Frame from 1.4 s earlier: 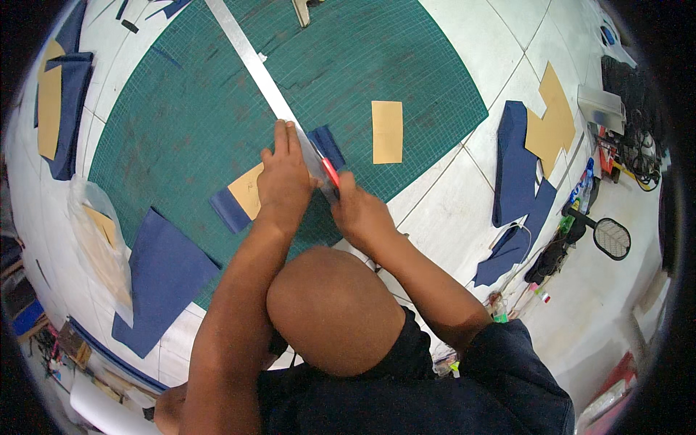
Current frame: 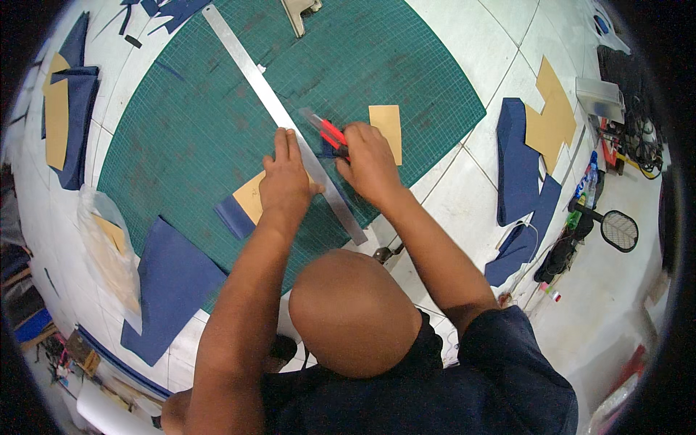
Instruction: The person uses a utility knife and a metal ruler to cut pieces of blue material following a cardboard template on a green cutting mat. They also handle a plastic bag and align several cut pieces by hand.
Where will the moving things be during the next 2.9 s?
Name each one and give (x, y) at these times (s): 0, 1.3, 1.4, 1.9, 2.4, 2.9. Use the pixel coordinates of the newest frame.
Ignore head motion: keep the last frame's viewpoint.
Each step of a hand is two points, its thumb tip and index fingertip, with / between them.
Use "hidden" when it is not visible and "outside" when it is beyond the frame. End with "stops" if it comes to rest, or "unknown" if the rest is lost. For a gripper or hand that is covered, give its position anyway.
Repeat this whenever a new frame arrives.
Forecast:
long metal ruler: (285, 122) (429, 107) (436, 108) (443, 132) stops
red utility knife: (329, 132) (460, 191) (463, 192) (381, 178) (336, 177) (522, 141)
cardboard template on folded blue fabric: (249, 200) (249, 200) (249, 200) (249, 200) (263, 193) (245, 136)
left hand: (317, 189)/(289, 131) (291, 167)/(306, 149) (292, 168)/(310, 149) (284, 170)/(304, 152) (287, 170)/(298, 160) (226, 109)/(226, 90)
right hand: (344, 155)/(351, 137) (437, 202)/(453, 197) (440, 202)/(456, 198) (355, 204)/(377, 194) (337, 206)/(351, 192) (497, 116)/(491, 113)

